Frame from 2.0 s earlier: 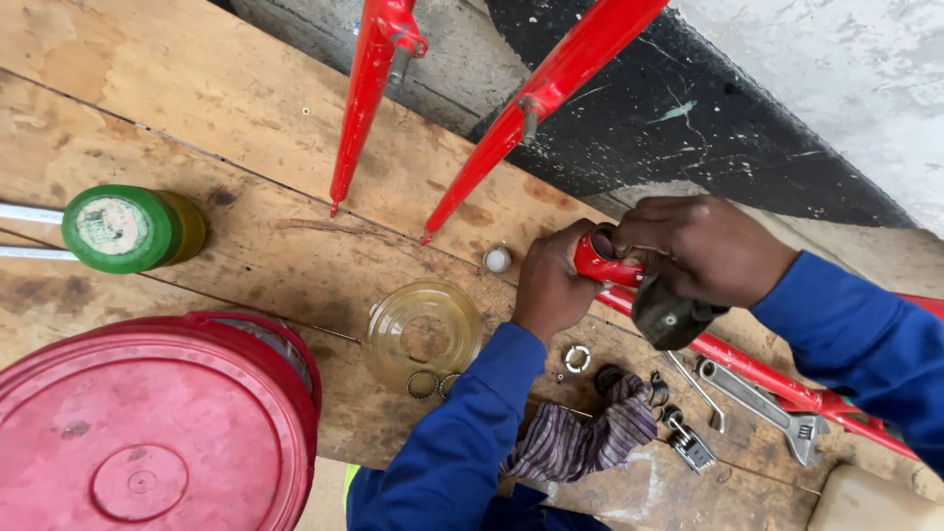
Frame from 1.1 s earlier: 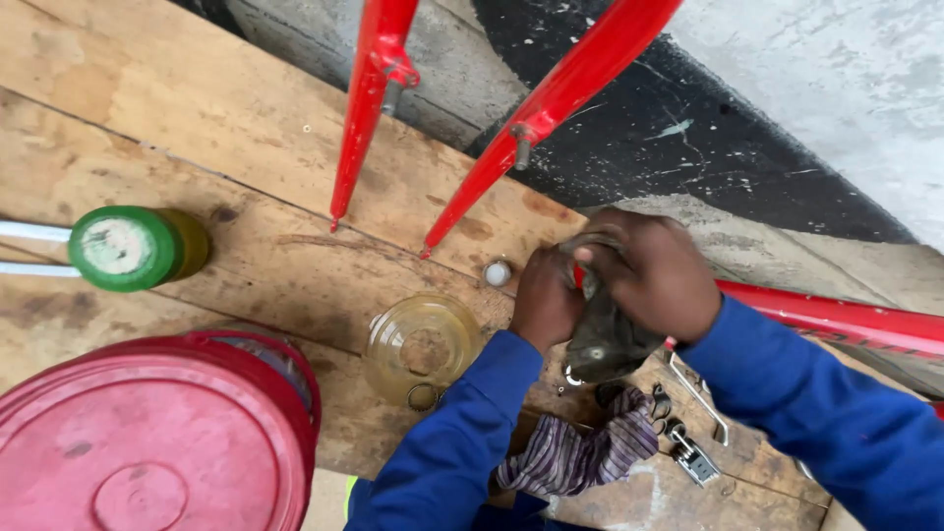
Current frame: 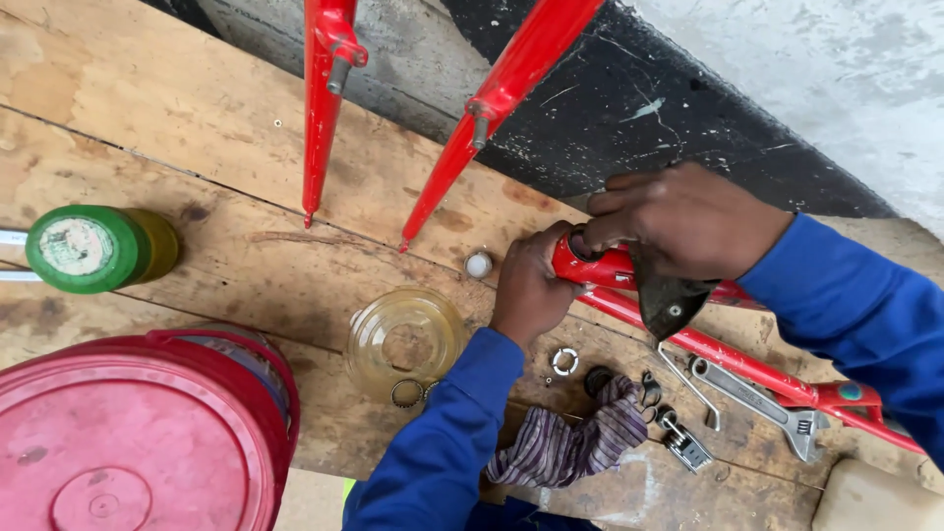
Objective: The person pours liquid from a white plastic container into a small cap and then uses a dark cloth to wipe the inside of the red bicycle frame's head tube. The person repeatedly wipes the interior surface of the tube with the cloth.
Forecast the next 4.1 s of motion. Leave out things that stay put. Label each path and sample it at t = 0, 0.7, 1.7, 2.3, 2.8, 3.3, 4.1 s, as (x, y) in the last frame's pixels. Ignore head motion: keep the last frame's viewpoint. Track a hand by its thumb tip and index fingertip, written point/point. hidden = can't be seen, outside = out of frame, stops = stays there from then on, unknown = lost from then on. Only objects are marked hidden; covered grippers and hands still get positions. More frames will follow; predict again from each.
dark cloth: (670, 299) (634, 323) (637, 307) (624, 301) (627, 296) (629, 303) (635, 297)
red bicycle frame: (730, 317) (744, 335) (754, 333) (811, 296) (827, 295) (790, 294) (838, 298)
left hand: (578, 281)/(586, 255) (587, 283)/(587, 252) (591, 281)/(587, 254) (587, 280)/(585, 256) (588, 286)/(586, 255) (591, 285)/(583, 256) (596, 289)/(597, 254)
right hand: (631, 247)/(582, 246) (599, 248)/(606, 242) (610, 232)/(617, 236) (609, 228)/(615, 230) (608, 225)/(603, 219) (599, 226)/(582, 218) (598, 244)/(582, 249)

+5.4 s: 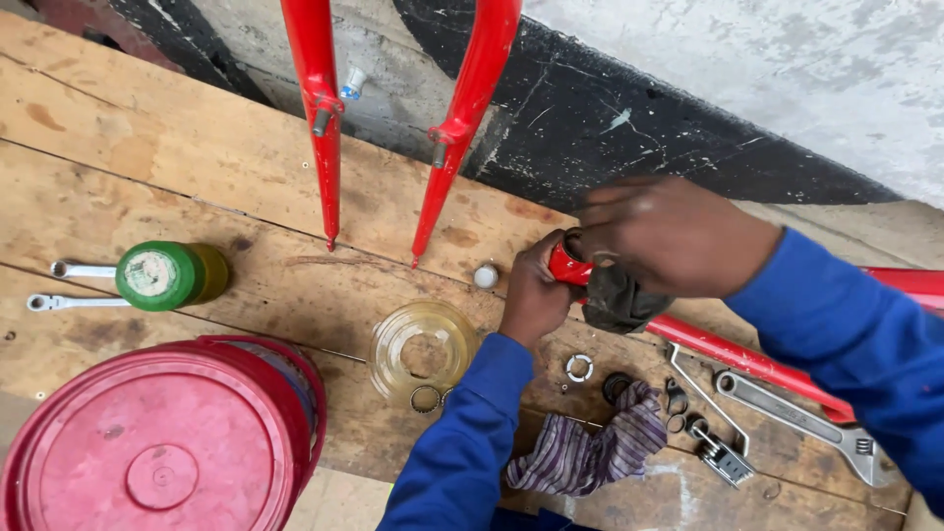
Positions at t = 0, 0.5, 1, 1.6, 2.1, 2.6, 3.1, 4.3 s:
dark cloth: (621, 299) (623, 354) (632, 375) (622, 392) (650, 289) (658, 300) (737, 376) outside
red bicycle frame: (767, 347) (784, 287) (831, 300) (831, 300) (819, 289) (854, 307) outside outside
left hand: (589, 289)/(586, 260) (599, 305)/(553, 254) (620, 399)/(604, 405) (565, 388)/(537, 396) (606, 298)/(593, 250) (598, 319)/(602, 274) (678, 387)/(680, 337) outside/(829, 478)
right hand: (608, 254)/(597, 260) (669, 317)/(671, 290) (670, 336)/(670, 311) (688, 343)/(678, 356) (671, 250)/(669, 245) (700, 262)/(703, 265) (792, 338)/(806, 341) outside

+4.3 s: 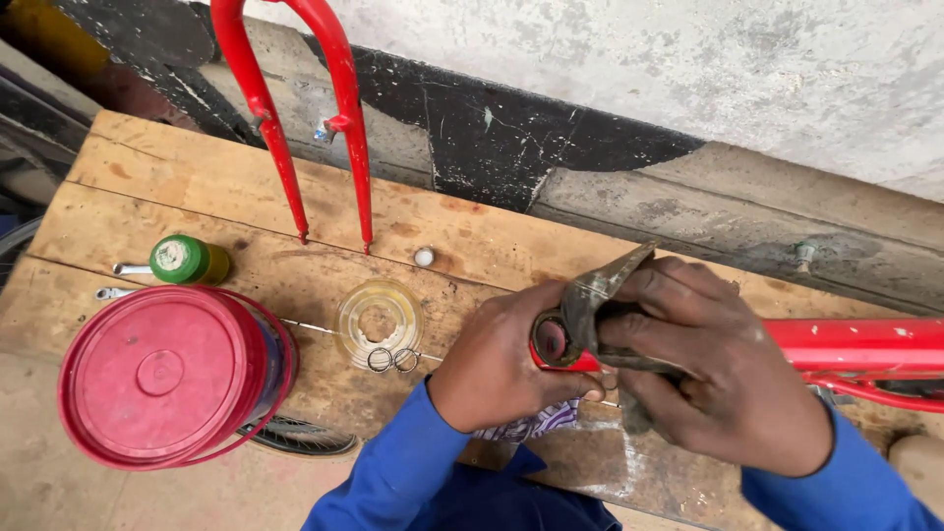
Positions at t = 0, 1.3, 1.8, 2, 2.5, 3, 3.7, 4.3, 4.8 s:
dark cloth: (602, 302) (602, 417) (688, 411) (665, 422) (653, 366) (625, 359) (637, 449) (632, 474) (603, 445)
red bicycle frame: (819, 345) (813, 374) (922, 376) (822, 372) (832, 369) (825, 365) (852, 362) (842, 351) (861, 350)
left hand: (605, 391)/(586, 309) (603, 395)/(582, 353) (613, 408)/(615, 350) (613, 411)/(614, 348) (616, 414)/(607, 350) (607, 408)/(607, 347) (591, 416)/(612, 357) (589, 413)/(602, 358) (601, 419)/(607, 353)
right hand: (608, 361)/(590, 344) (592, 399)/(594, 396) (767, 375)/(768, 395) (679, 421)/(709, 419) (642, 379)/(649, 377) (644, 407)/(596, 387) (629, 398)/(644, 400) (629, 400)/(653, 403) (601, 361)/(617, 333)

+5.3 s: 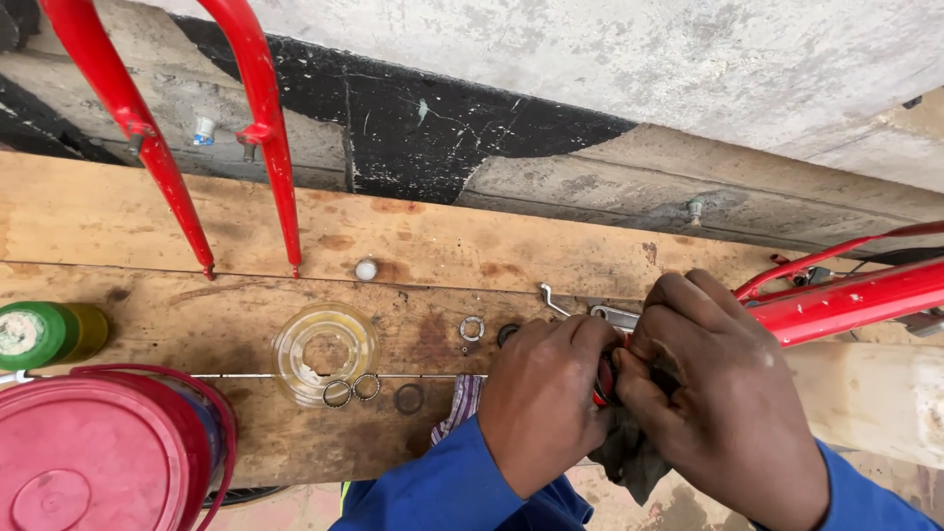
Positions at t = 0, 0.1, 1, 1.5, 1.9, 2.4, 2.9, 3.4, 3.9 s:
dark cloth: (634, 445) (633, 451) (642, 436) (646, 427) (644, 436) (647, 434) (652, 434) (649, 443) (662, 446)
red bicycle frame: (826, 307) (824, 308) (845, 310) (834, 305) (826, 315) (819, 316) (823, 319) (837, 316) (838, 320)
left hand: (604, 399)/(604, 351) (606, 392)/(604, 353) (607, 401)/(607, 344) (604, 395)/(590, 341) (612, 394)/(599, 309) (610, 386)/(604, 348) (614, 388)/(619, 338) (606, 394)/(622, 340) (614, 398)/(616, 335)
right hand: (624, 352)/(655, 377) (612, 346)/(642, 374) (620, 371)/(630, 378) (622, 354)/(652, 365) (631, 368)/(651, 364) (620, 357)/(633, 357) (627, 366)/(655, 379) (639, 369)/(662, 381) (639, 378)/(622, 354)

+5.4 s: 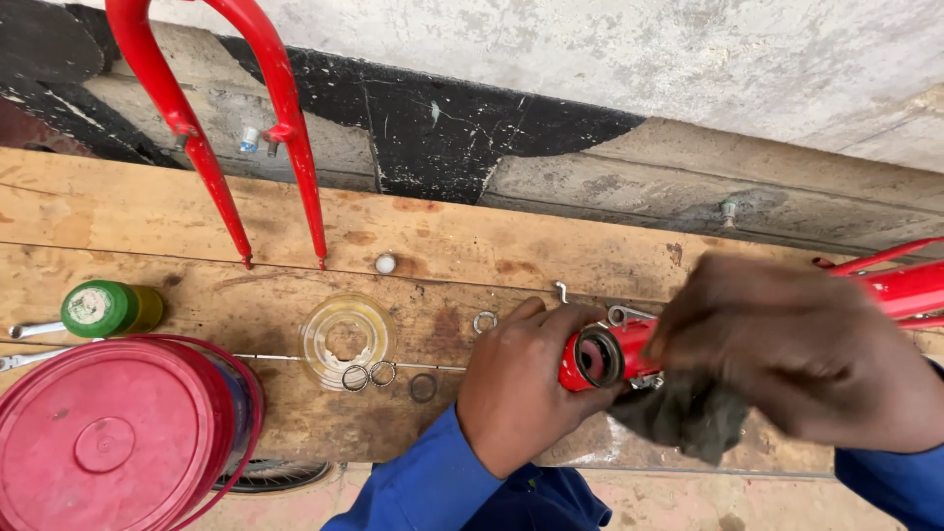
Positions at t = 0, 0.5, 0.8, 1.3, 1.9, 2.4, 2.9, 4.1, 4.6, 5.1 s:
dark cloth: (686, 410) (672, 412) (670, 428) (642, 371) (618, 375) (609, 369) (604, 368) (532, 359) (561, 349) (549, 335)
red bicycle frame: (892, 292) (859, 302) (828, 313) (771, 279) (735, 219) (724, 197) (712, 204) stops
left hand: (618, 391)/(602, 318) (635, 393)/(610, 324) (621, 397)/(603, 318) (592, 352)/(563, 276) (547, 288)/(522, 221) (535, 262)/(511, 202) (585, 340)/(576, 344) (477, 325)/(480, 352) (518, 344)/(488, 361) (555, 356)/(541, 371)
right hand: (709, 358)/(664, 372) (670, 373)/(635, 342) (684, 392)/(621, 374) (696, 339)/(705, 316) (665, 351)/(668, 335) (659, 343)/(657, 329) (627, 308)/(625, 290) (582, 328)/(584, 353) (598, 346)/(611, 373) (541, 370)/(537, 279)

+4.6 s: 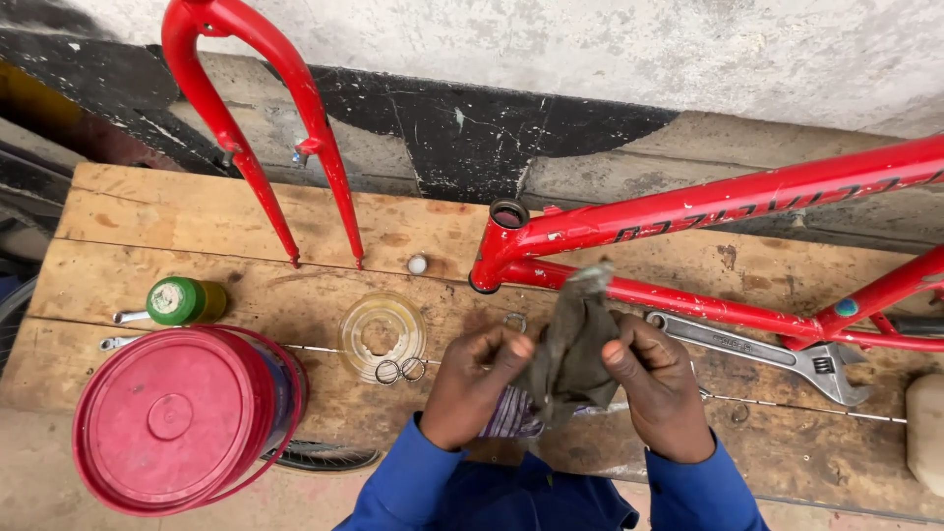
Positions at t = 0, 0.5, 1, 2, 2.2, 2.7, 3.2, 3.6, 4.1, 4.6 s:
dark cloth: (571, 348) (552, 333) (532, 390) (471, 181) (486, 181) (546, 125) (571, 261) (587, 268) (553, 189) (529, 214)
red bicycle frame: (737, 199) (737, 199) (737, 199) (713, 186) (725, 184) (642, 202) (680, 159) (680, 159) (733, 167) (668, 238)
left hand: (525, 341)/(499, 358) (554, 354)/(544, 369) (539, 343)/(502, 350) (545, 238)/(547, 198) (548, 244)/(544, 199) (544, 247)/(519, 199) (523, 196)/(533, 211) (557, 265)/(571, 277) (541, 244)/(510, 191) (549, 243)/(537, 215)
right hand: (607, 346)/(624, 375) (539, 368)/(540, 277) (549, 348)/(605, 355) (568, 213)/(506, 216) (551, 226)/(512, 231) (637, 130)/(622, 141) (621, 283)/(589, 258) (602, 278)/(570, 245) (586, 187)/(536, 188) (543, 211)/(525, 222)

